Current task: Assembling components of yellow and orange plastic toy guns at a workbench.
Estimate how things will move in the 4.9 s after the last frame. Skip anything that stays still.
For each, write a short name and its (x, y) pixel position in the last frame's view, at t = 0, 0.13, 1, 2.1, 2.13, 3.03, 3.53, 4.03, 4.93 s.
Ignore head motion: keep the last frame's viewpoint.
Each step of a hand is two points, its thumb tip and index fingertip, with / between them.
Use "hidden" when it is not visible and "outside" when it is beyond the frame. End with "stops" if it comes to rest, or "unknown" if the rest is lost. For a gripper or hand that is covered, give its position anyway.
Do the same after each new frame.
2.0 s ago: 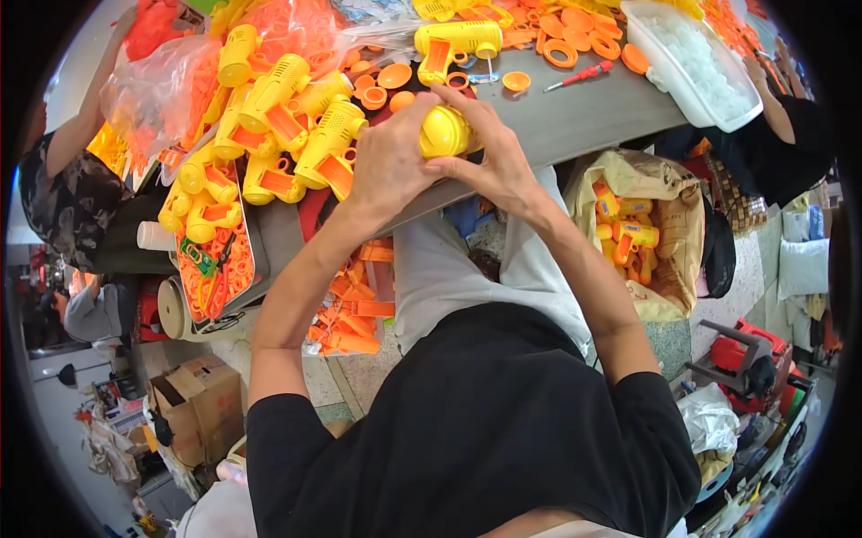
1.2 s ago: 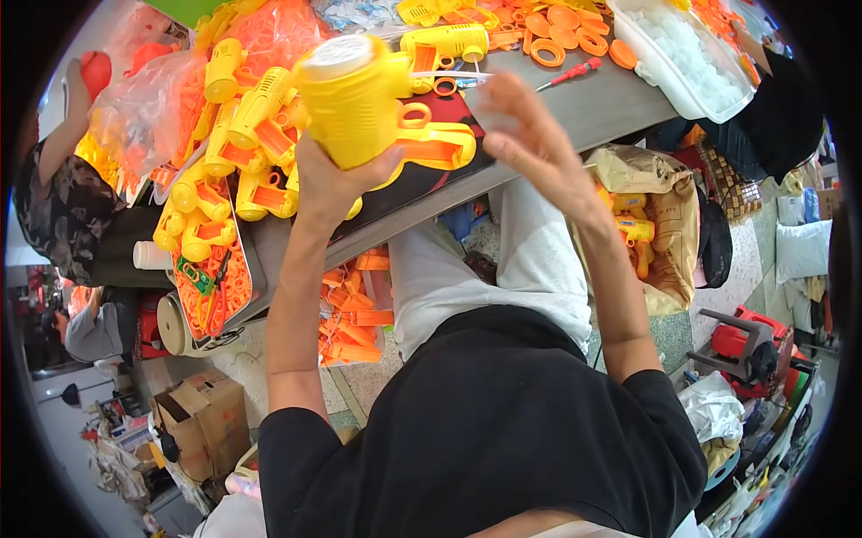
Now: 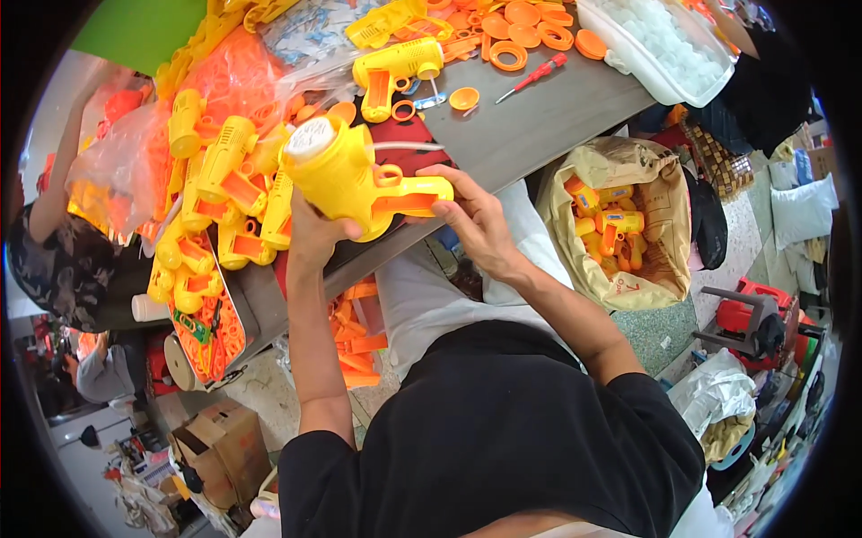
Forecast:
yellow toy gun: (350, 178) (334, 186) (310, 183) (368, 152) (375, 146) (370, 131) (385, 173) (339, 183) (349, 105)
wide orange ring: hidden hidden (428, 162) (379, 119) (385, 116) (391, 104) (355, 120) (324, 135) (317, 86)
orange plastic strip: hidden hidden hidden hidden hidden hidden hidden (468, 43) (400, 124)
left hand: (374, 232)/(348, 150) (355, 228)/(338, 153) (334, 199)/(304, 165) (389, 186)/(356, 125) (393, 183)/(361, 121) (392, 163)/(372, 88) (401, 206)/(406, 135) (331, 190)/(329, 145) (379, 107)/(327, 93)
right hand: (433, 206)/(421, 173) (429, 211)/(418, 172) (427, 147)/(422, 149) (404, 145)/(361, 94) (409, 145)/(366, 96) (401, 118)/(379, 80) (364, 121)/(361, 139) (477, 41)/(467, 37) (396, 134)/(399, 121)

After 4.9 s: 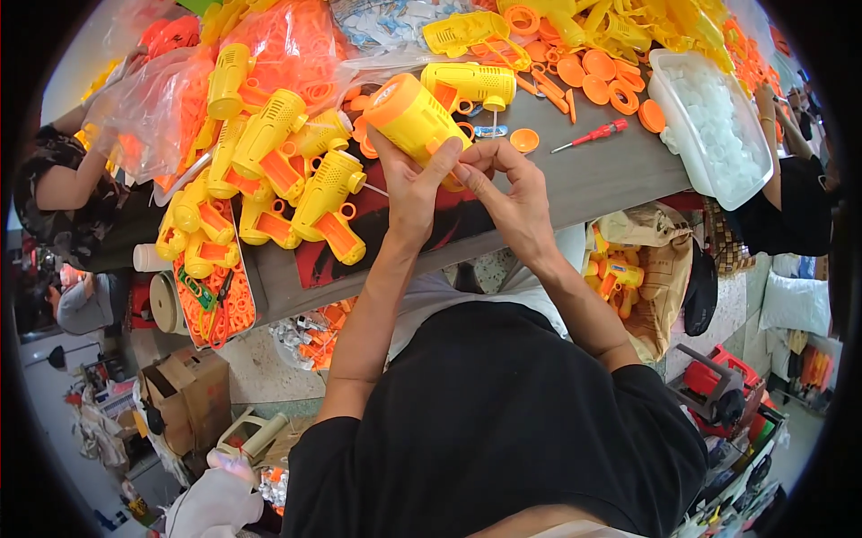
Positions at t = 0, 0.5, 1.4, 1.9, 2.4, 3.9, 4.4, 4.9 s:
yellow toy gun: (418, 128) (377, 148) (421, 158) (450, 170) (449, 184) (414, 196) (429, 192) (435, 208)
wide orange ring: (389, 98) (327, 123) hidden hidden hidden hidden (433, 261) (433, 284)
large orange dome cap: (599, 65) (599, 65) (599, 63) (466, 145) (466, 171) (404, 193) (409, 162) (419, 180)
small orange cap: (524, 140) (524, 140) (524, 140) (524, 140) (524, 140) (513, 131) (498, 151) (510, 182)
left hand: (449, 142)/(395, 105) (388, 144)/(349, 117) (446, 191)/(407, 143) (471, 201)/(438, 143) (474, 209)/(444, 136) (440, 218)/(380, 169) (437, 199)/(395, 152) (452, 220)/(408, 159)
right hand: (459, 175)/(463, 160) (402, 178)/(408, 127) (593, 86)/(599, 78) (483, 109)/(471, 118) (474, 133)/(467, 141) (518, 128)/(525, 126) (507, 153)/(486, 131) (483, 108)/(443, 139)

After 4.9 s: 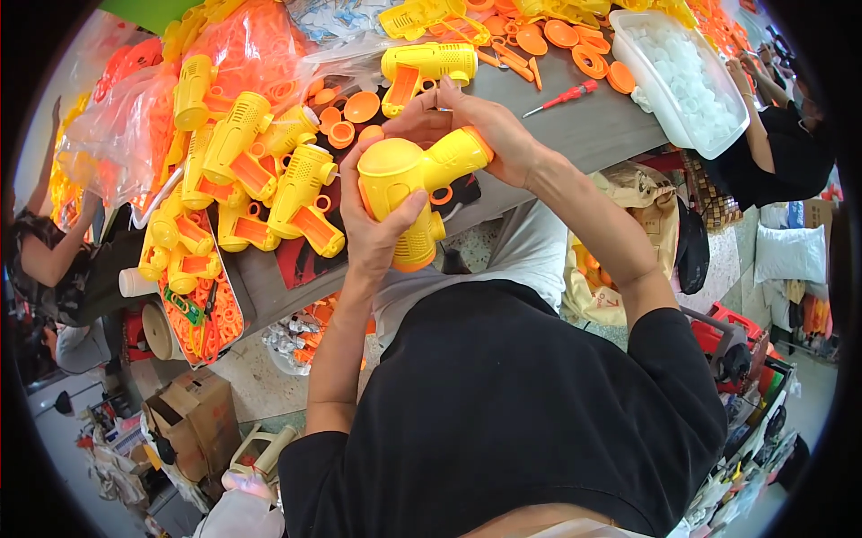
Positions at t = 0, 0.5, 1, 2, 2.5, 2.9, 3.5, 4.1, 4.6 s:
yellow toy gun: (407, 184) (448, 232) (362, 221) (368, 189) (389, 177) (386, 176) (364, 140) (420, 151) (406, 161)
wide orange ring: (415, 262) (350, 226) (299, 198) (338, 148) (359, 142) (363, 152) (341, 115) (406, 127) (453, 138)
large orange dome cap: (388, 159) (475, 241) (398, 254) hidden hidden hidden hidden hidden (360, 170)
small orange cap: (480, 145) (376, 210) (445, 207) (441, 226) (461, 237) (458, 251) (425, 239) (397, 230) (391, 229)
thin orange ring: (427, 110) (427, 110) (428, 110) (415, 164) (403, 168) hidden hidden hidden (444, 170)
left hand: (426, 194)/(375, 140) (452, 263)/(465, 202) (351, 203)/(311, 180) (381, 182)/(332, 143) (413, 173)/(360, 126) (415, 169)/(342, 128) (387, 134)/(320, 97) (447, 165)/(429, 98) (424, 82)/(430, 40)
right hand: (444, 79)/(408, 114) (462, 178)/(472, 208) (428, 124)/(430, 114) (421, 163)/(419, 145) (406, 152)/(411, 145) (406, 169)/(389, 136) (427, 186)/(413, 186) (468, 154)/(457, 153) (491, 166)/(482, 165)

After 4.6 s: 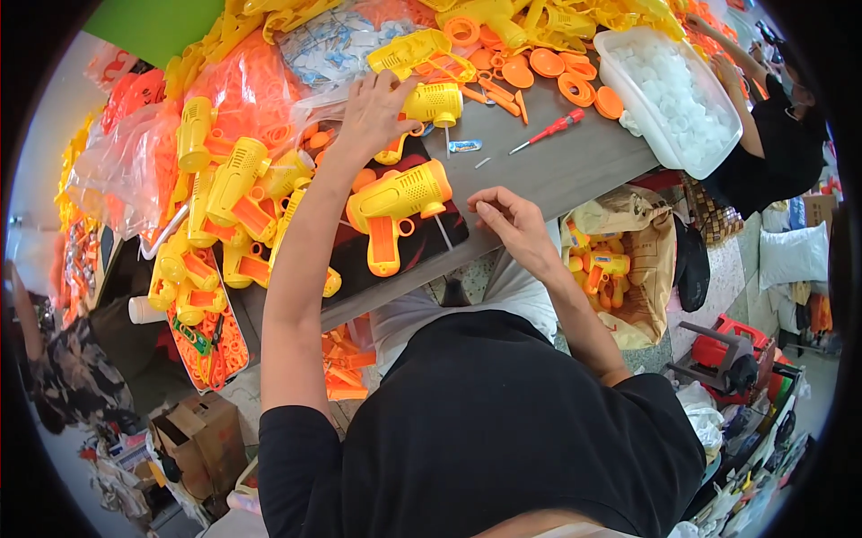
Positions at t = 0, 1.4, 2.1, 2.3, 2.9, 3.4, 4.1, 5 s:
yellow toy gun: (424, 105) (197, 71) (222, 86) (219, 88) (216, 98) stops
yellow toy gun half shell: (408, 51) (408, 51) (408, 51) (410, 46) (602, 82) (653, 63) stops
clear bag of stickers: (337, 56) (337, 56) (337, 56) (337, 56) (337, 56) (337, 56) (355, 48) (357, 34)
left hand: (415, 122)/(419, 79) (200, 87)/(178, 71) (229, 103)/(198, 78) (234, 108)/(210, 82) (397, 236)/(387, 181) (401, 221)/(380, 183) (368, 111)/(353, 82) (358, 52)/(352, 52)
right hand: (479, 206)/(471, 204) (460, 227)/(450, 212) (453, 74)/(455, 51) (449, 70)/(449, 52) (628, 130)/(632, 123) (675, 92)/(686, 89) (410, 79)/(409, 68) (379, 62)/(391, 48)

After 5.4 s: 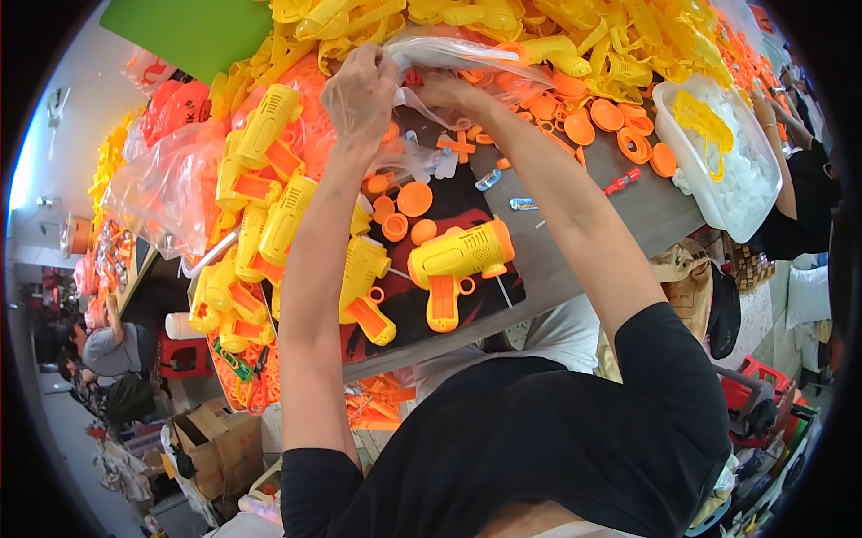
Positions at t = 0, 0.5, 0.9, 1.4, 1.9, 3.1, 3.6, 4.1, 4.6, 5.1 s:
small orange cap: (442, 325) (442, 325) (442, 325) (442, 325) (442, 325) (442, 325) (465, 330) (457, 334) (462, 333) (464, 334)
clear bag of stickers: (442, 58) (465, 47) (470, 53) (448, 60) (438, 63) (418, 104) stops
bunch of orange oval loops: hidden (437, 95) (447, 99) (456, 110) (453, 118) (473, 140) stops
orange oval loop: hidden hidden hidden hidden hidden (453, 158) (446, 256) (449, 257) (457, 261) (460, 260)
left hand: (407, 52)/(396, 53) (405, 49)/(396, 53) (412, 47)/(404, 51) (414, 73)/(408, 71) (417, 105)/(426, 94) (445, 178)/(435, 157) (450, 273)/(434, 242) (440, 261)/(436, 242) (433, 262)/(436, 242) (442, 262)/(439, 241)
right hand: (415, 91)/(426, 62) (427, 72)/(435, 55) (427, 74)/(428, 55) (427, 88)/(430, 77) (467, 125)/(464, 122) (469, 164)/(461, 149) (458, 247)/(461, 238) stops

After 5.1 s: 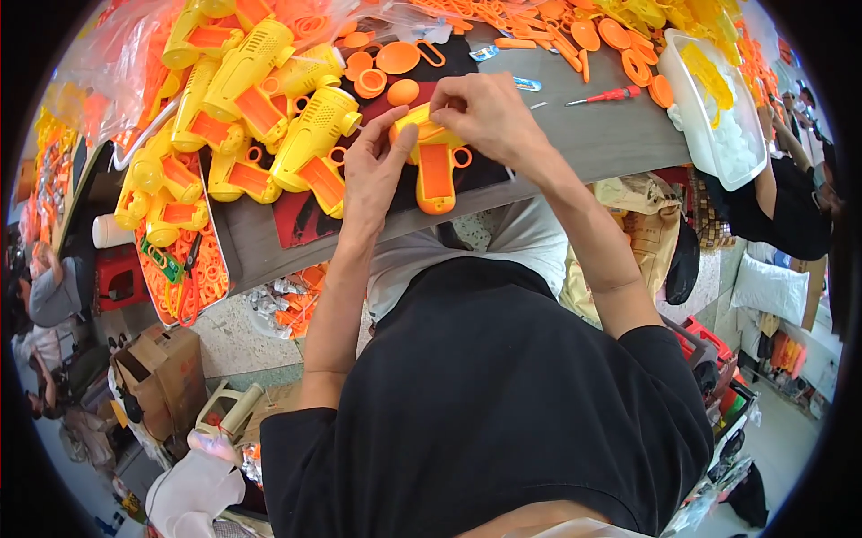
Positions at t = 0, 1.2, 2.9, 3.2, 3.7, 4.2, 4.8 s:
yellow toy gun: (431, 134) (492, 126) (446, 128) (446, 128) (446, 129) (407, 103) (444, 129)
small orange cap: (435, 208) (446, 207) (434, 207) (433, 207) (433, 209) (467, 194) (510, 177)
thin orange ring: (481, 142) (481, 142) (492, 140) (491, 141) (488, 140) (433, 157) (415, 168)
orange oval loop: (430, 52) (430, 52) (430, 52) (430, 52) (430, 52) (438, 54) (448, 56)
blue and white sticker: (527, 83) (540, 81) (438, 122) (435, 123) (429, 124) hidden hidden
left hand: (410, 128)/(404, 110) (542, 79)/(540, 59) (433, 141)/(430, 116) (432, 140)/(429, 117) (431, 138)/(428, 117) (420, 142)/(383, 87) (414, 122)/(411, 93)
right hand: (435, 112)/(438, 107) (557, 80)/(543, 74) (464, 110)/(453, 84) (443, 117)/(441, 99) (442, 124)/(435, 101) (451, 86)/(427, 60) (463, 57)/(451, 55)

